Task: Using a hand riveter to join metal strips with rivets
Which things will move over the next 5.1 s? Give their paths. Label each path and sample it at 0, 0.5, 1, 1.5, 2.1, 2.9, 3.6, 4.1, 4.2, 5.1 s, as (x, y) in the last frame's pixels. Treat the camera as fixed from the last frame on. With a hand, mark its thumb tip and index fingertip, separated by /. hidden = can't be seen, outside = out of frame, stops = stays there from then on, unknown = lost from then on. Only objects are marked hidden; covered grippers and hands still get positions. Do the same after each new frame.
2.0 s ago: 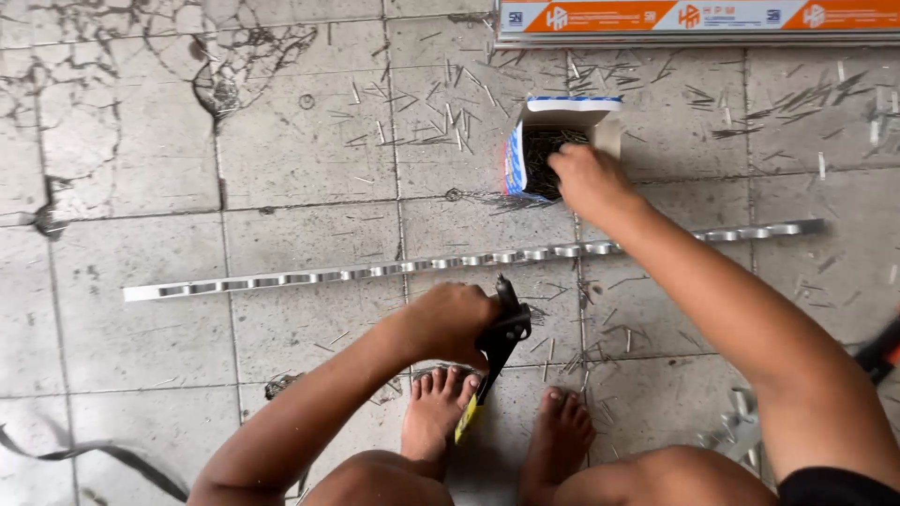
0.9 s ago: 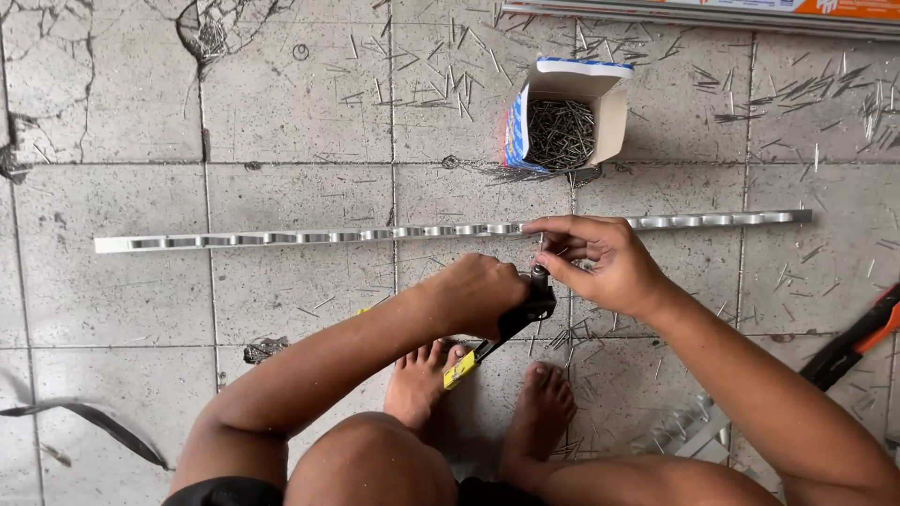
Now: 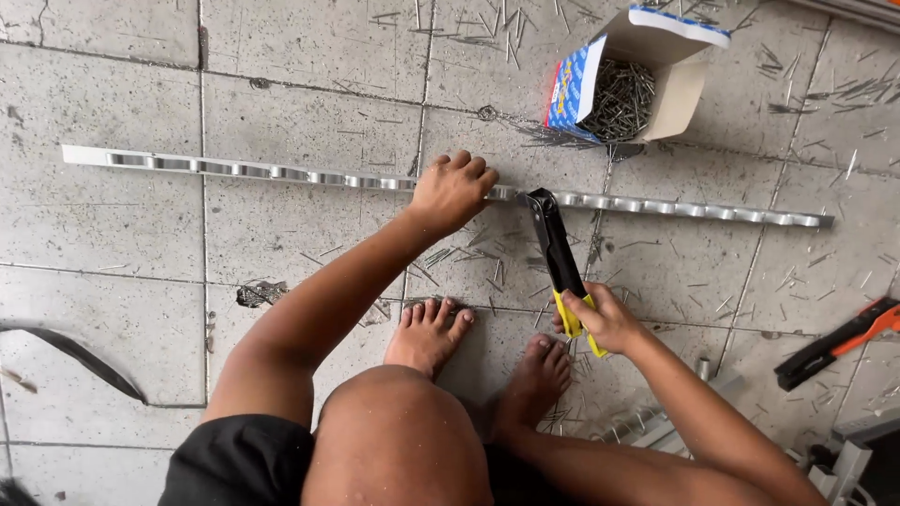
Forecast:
black hand riveter with yellow grips: (562, 264) (579, 250) (579, 249) (577, 238) (580, 250) (586, 258) (592, 257) (528, 296) (517, 307) (503, 301)
long aluminium strip with wavy loops: (453, 188) (445, 180) (436, 178) (430, 171) (463, 192) (477, 187) (474, 194) (474, 181) stops
left hand: (484, 202)/(484, 177) (481, 194)/(496, 180) (477, 191)/(496, 179) (548, 245)/(534, 226) (547, 173)/(579, 212) (536, 179)/(580, 221) (610, 219)/(609, 238) (523, 310)/(532, 278) (508, 319)/(515, 286) (502, 314)/(522, 278)
right hand: (555, 297)/(561, 320) (583, 264)/(591, 308) (589, 265)/(593, 302) (574, 281)/(592, 286) (578, 291)/(594, 287) (596, 317)/(607, 309) (584, 305)/(592, 308) (627, 169)/(615, 160) (636, 114)/(622, 114) (603, 131)/(607, 123)

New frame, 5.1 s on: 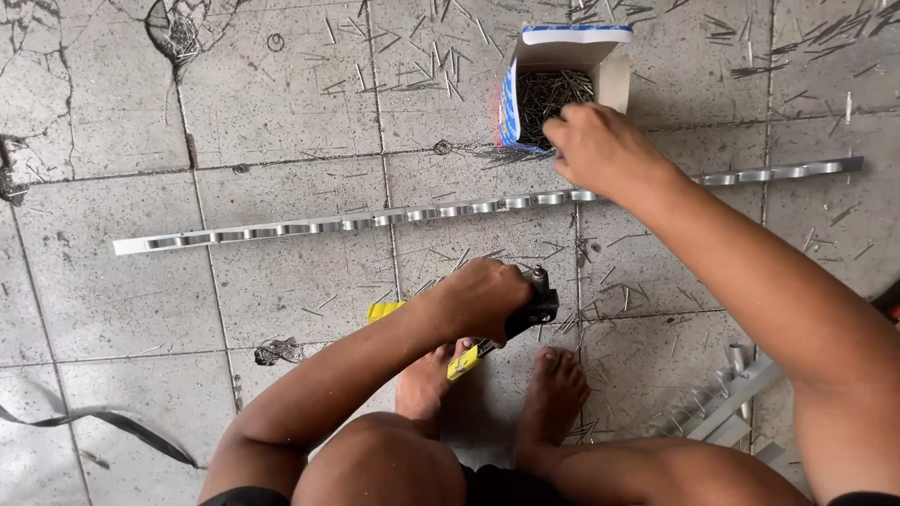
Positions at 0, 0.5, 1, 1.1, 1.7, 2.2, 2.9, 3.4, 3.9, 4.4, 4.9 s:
black hand riveter with yellow grips: (495, 330) (492, 334) (501, 326) (504, 327) (546, 272) (548, 267) (553, 261) (552, 258) (553, 253) (557, 269) (558, 261)
long aluminium strip with wavy loops: (485, 207) (485, 207) (485, 207) (485, 207) (485, 207) (485, 207) (485, 207) (464, 210) (456, 211) (462, 219) (443, 210)
small silver rivet: hidden (528, 162) (543, 261) (541, 268) hidden hidden hidden hidden hidden hidden hidden
left hand: (496, 343)/(510, 304) (490, 342)/(504, 305) (486, 340)/(512, 302) (514, 346)/(518, 297) (499, 269)/(489, 246) (482, 272)/(477, 224) (500, 190)/(552, 219) (491, 192)/(542, 224) (484, 191)/(540, 220) (495, 199)/(544, 232) (499, 188)/(545, 222)
right hand: (564, 148)/(566, 140) (535, 168)/(532, 165) (548, 248)/(542, 241) (548, 262)/(541, 242) (542, 326)/(556, 334) (557, 306)/(573, 332) (571, 312)/(592, 310) (563, 305)/(585, 308) (558, 293)/(580, 296) (562, 315)/(589, 290) (573, 324)/(591, 310)

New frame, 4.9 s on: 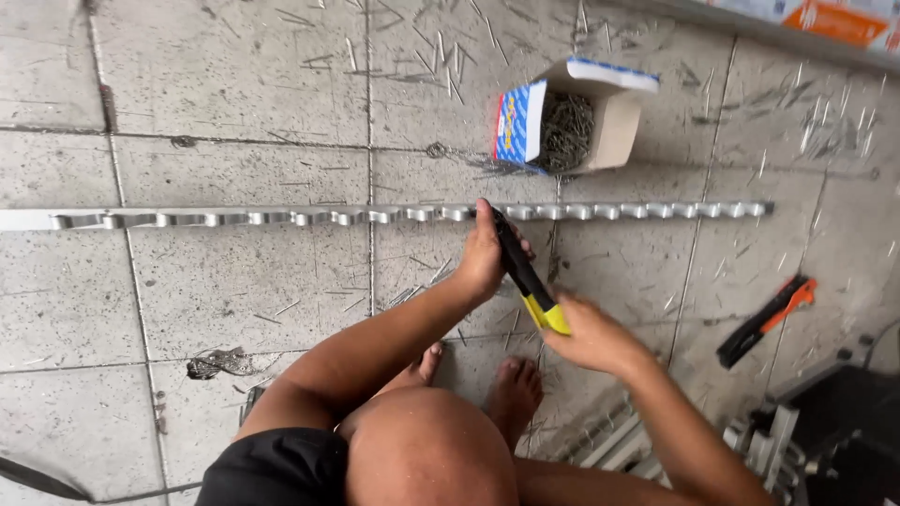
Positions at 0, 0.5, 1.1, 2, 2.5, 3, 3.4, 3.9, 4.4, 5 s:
black hand riveter with yellow grips: (526, 275) (535, 278) (550, 274) (553, 281) (490, 300) (456, 296) (456, 295) (456, 292) (544, 232) (521, 270)
long aluminium strip with wavy loops: (408, 214) (421, 213) (447, 213) (456, 220) (497, 211) stops
left hand: (475, 199)/(515, 236) (500, 203)/(528, 243) (544, 207)/(553, 241) (563, 227)/(562, 252) (486, 306)/(484, 279) (464, 287)/(463, 281) (469, 279)/(482, 274) (477, 275)/(483, 271) (574, 258)/(538, 230) (445, 280)/(444, 243)
right hand: (538, 336)/(550, 322) (554, 338)/(568, 333) (541, 307)/(552, 315) (538, 309)/(556, 320) (576, 215)/(568, 203) (545, 138)/(551, 134) (544, 260)/(537, 262) (547, 269)/(533, 268) (502, 279)/(505, 278) (535, 295)/(533, 316)

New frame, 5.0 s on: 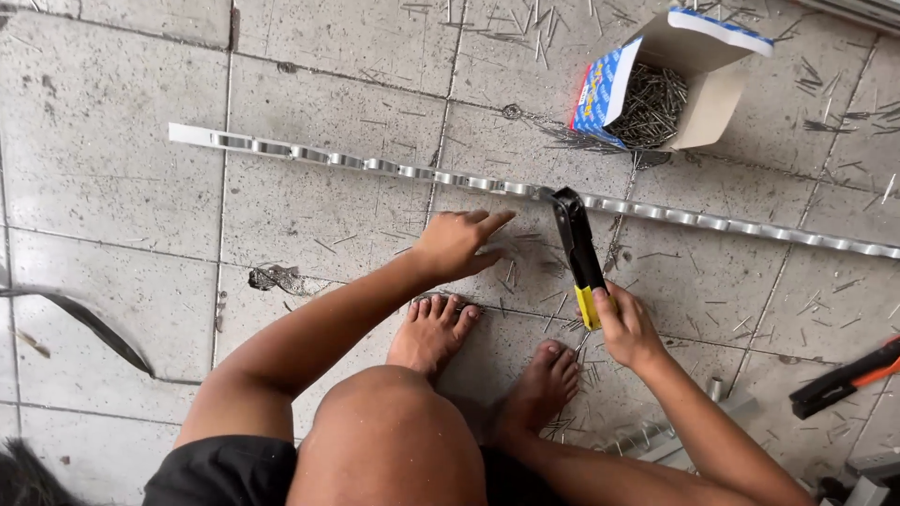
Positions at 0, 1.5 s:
black hand riveter with yellow grips: (581, 259) (615, 243)
right hand: (592, 286)/(585, 310) (605, 258)/(626, 281)

